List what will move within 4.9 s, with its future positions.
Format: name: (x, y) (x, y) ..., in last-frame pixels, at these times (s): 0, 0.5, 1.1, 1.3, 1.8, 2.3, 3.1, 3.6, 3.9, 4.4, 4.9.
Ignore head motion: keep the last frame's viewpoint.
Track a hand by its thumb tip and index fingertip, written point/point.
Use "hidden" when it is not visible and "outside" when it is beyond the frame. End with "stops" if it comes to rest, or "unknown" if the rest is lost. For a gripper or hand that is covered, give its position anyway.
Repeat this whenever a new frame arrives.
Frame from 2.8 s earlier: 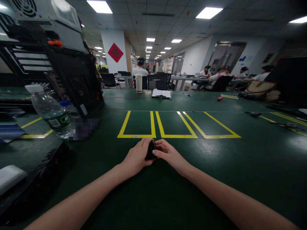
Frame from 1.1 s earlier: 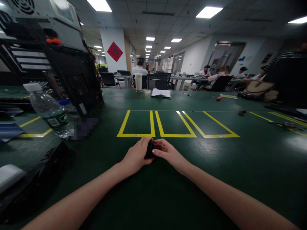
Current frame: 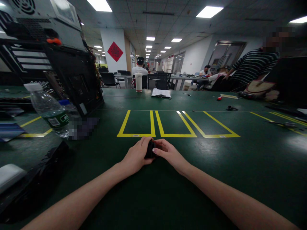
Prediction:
right hand: (155, 150)/(153, 144) (155, 149)/(153, 143) (154, 149)/(153, 144) (153, 155)/(154, 144) (154, 151)/(153, 144) (154, 150)/(153, 144) (155, 156)/(155, 144) (158, 146)/(158, 140) (153, 151)/(151, 144) stops

